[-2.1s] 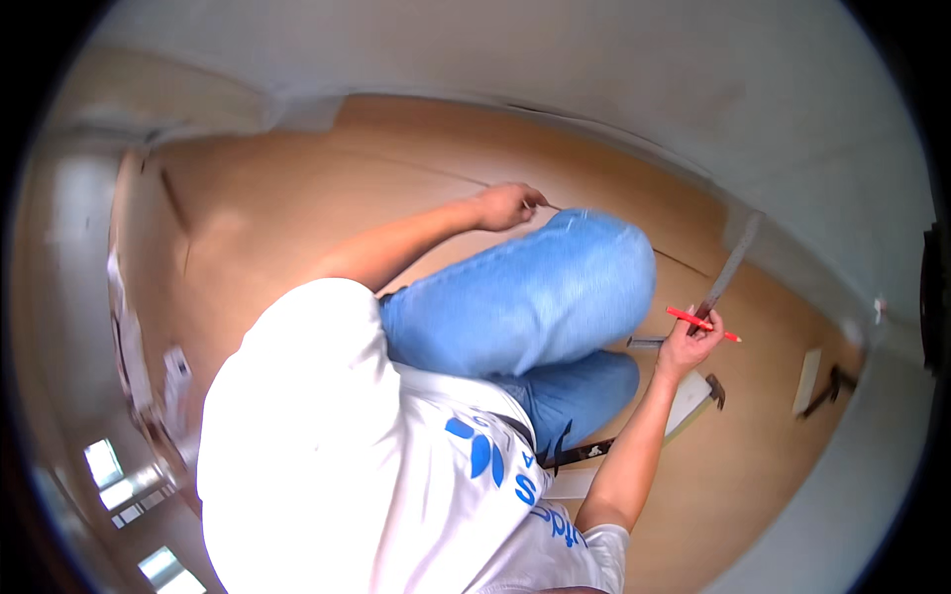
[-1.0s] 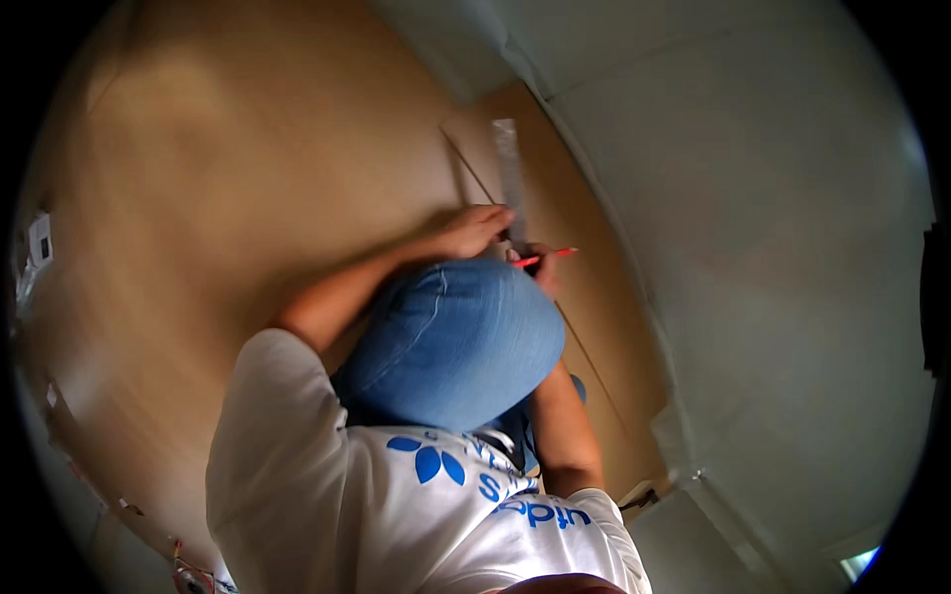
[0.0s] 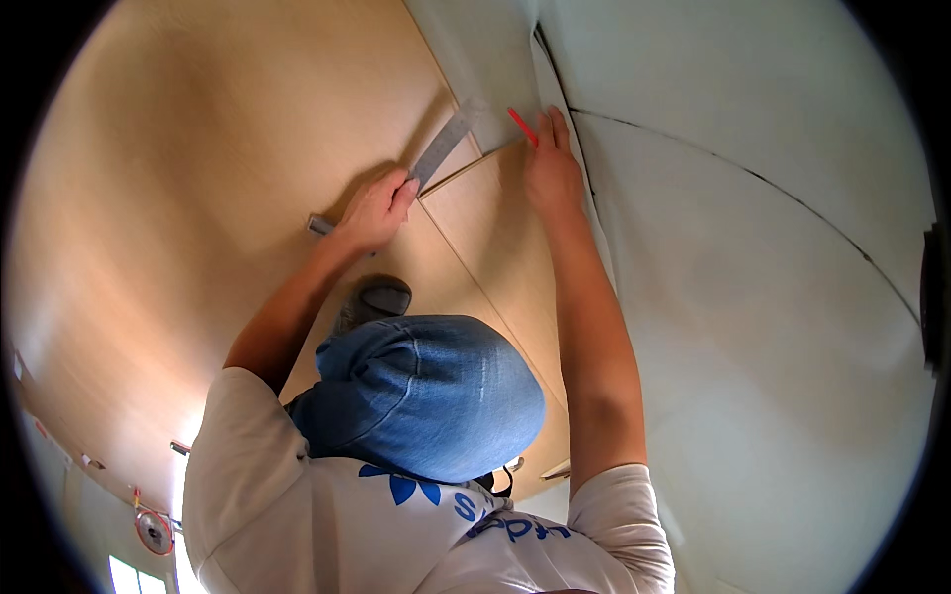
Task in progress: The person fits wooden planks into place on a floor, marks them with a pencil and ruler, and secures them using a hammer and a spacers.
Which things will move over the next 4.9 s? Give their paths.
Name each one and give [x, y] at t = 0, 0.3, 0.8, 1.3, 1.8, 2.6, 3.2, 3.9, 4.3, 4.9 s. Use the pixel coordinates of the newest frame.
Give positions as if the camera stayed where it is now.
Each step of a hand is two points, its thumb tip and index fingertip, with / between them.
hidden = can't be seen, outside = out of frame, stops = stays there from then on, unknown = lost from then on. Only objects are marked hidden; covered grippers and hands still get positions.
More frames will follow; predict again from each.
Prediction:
metal try square ruler: [421, 171] [462, 127] [444, 132] [446, 112] [445, 102] stops
red pencil: [525, 128] [519, 135] [515, 149] [509, 142] stops
left hand: [414, 181]/[411, 188] [460, 141]/[464, 118] [407, 162]/[422, 139] [395, 152]/[417, 130] [405, 142]/[432, 118] [401, 146]/[428, 120] [403, 146]/[430, 120] [395, 139]/[432, 119] [393, 143]/[426, 119] [400, 148]/[430, 121]
right hand: [533, 143]/[544, 119] [527, 149]/[537, 123] [522, 160]/[529, 131] [517, 150]/[525, 121] stops

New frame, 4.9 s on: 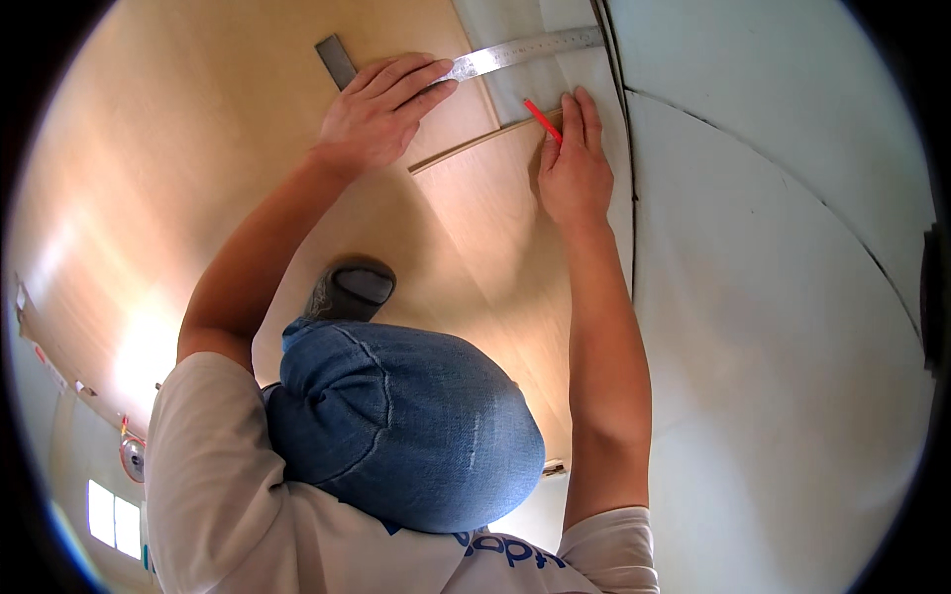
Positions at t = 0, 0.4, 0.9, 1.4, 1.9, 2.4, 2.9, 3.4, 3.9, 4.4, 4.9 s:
red pencil: [545, 123] [548, 122] [552, 120] [592, 135] [555, 81] [551, 75] [552, 77] [553, 82] [591, 121] [516, 268] [503, 261]
left hand: [409, 114]/[449, 84] [410, 114]/[450, 84] [409, 114]/[451, 83] [410, 114]/[452, 83] [415, 115]/[456, 82] [415, 115]/[456, 82] [414, 115]/[456, 80] [414, 118]/[456, 84] [417, 119]/[457, 84] [420, 111]/[453, 83] [426, 98]/[467, 73]
right hand: [554, 135]/[569, 101] [554, 135]/[570, 101] [555, 127]/[567, 100] [539, 96]/[542, 89] [498, 65]/[501, 54] [495, 65]/[496, 56] [495, 66]/[495, 60] [495, 69]/[498, 63] [536, 83]/[537, 75] [489, 251]/[529, 228] [486, 244]/[513, 227]

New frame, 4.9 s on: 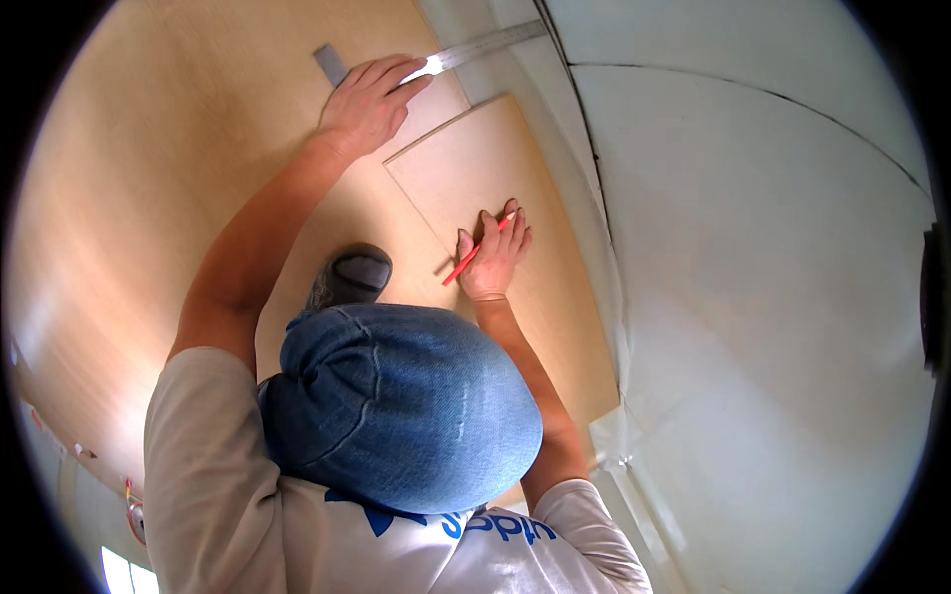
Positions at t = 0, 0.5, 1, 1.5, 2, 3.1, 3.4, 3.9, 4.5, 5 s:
metal try square ruler: [435, 65] [450, 65] [403, 132] [409, 211] [410, 203] [413, 204] [412, 205] [413, 204] [413, 204] [405, 189]
red pencil: [480, 248] [483, 253] [481, 247] [466, 231] stops
left hand: [395, 102]/[429, 76] [414, 96]/[438, 71] [367, 162]/[372, 139] [382, 230]/[387, 211] [384, 224]/[389, 203] [389, 226]/[394, 204] [388, 225]/[393, 204] [385, 226]/[391, 206] [386, 225]/[391, 206] [378, 213]/[382, 191]
right hand: [462, 235]/[485, 215] [466, 236]/[488, 216] [468, 231]/[488, 211] [457, 215]/[460, 195] stops

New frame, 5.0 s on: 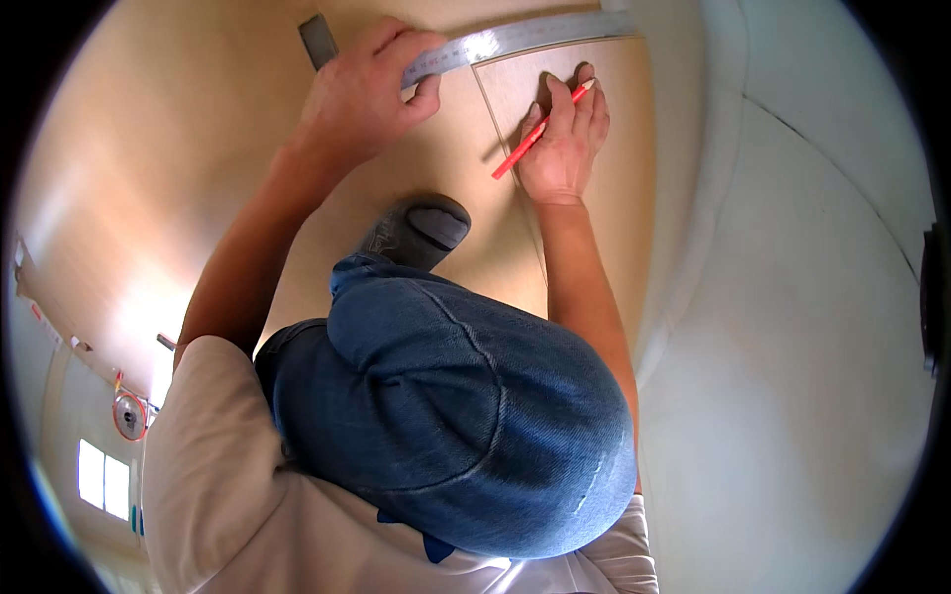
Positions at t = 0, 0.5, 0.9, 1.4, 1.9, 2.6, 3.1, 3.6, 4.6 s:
metal try square ruler: [475, 48] [519, 10] [478, 76] [475, 79] [440, 93] [451, 92] [465, 83] stops
red pencil: [542, 129] [540, 126] [543, 126] [540, 125] [522, 137] [525, 135] [527, 130] [528, 127] [629, 119]
left hand: [427, 74]/[440, 43] [460, 40]/outside [423, 108]/[458, 75] [427, 107]/[469, 80] [418, 109]/[457, 78] [423, 108]/[462, 79] [423, 105]/[462, 78] [423, 103]/[467, 76] [409, 111]/[455, 83]
right hand: [537, 109]/[550, 79] [535, 107]/[547, 79] [536, 103]/[551, 72] [535, 102]/[544, 74] [528, 101]/[541, 74] [530, 103]/[541, 74] [530, 102]/[541, 74] [528, 103]/[541, 73] [607, 80]/[608, 67]

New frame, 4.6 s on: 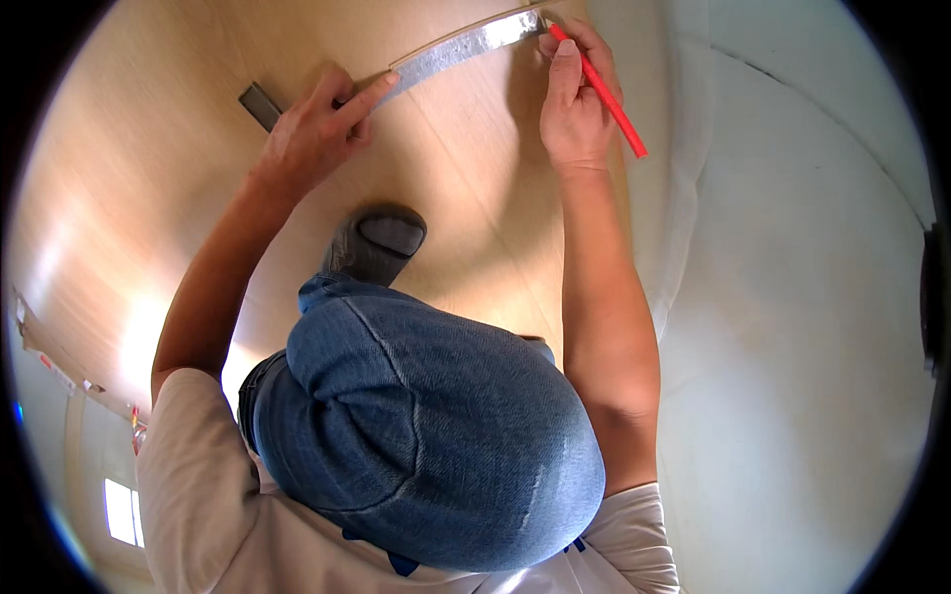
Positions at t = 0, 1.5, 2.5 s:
metal try square ruler: [412, 70] [448, 73] [490, 2]
red pencil: [596, 86] [611, 49] [592, 64]
left hand: [353, 115]/[395, 76] [374, 112]/[424, 79] [439, 41]/[472, 7]
right hand: [564, 45]/[563, 32] [603, 64]/[615, 35] [590, 76]/[586, 36]

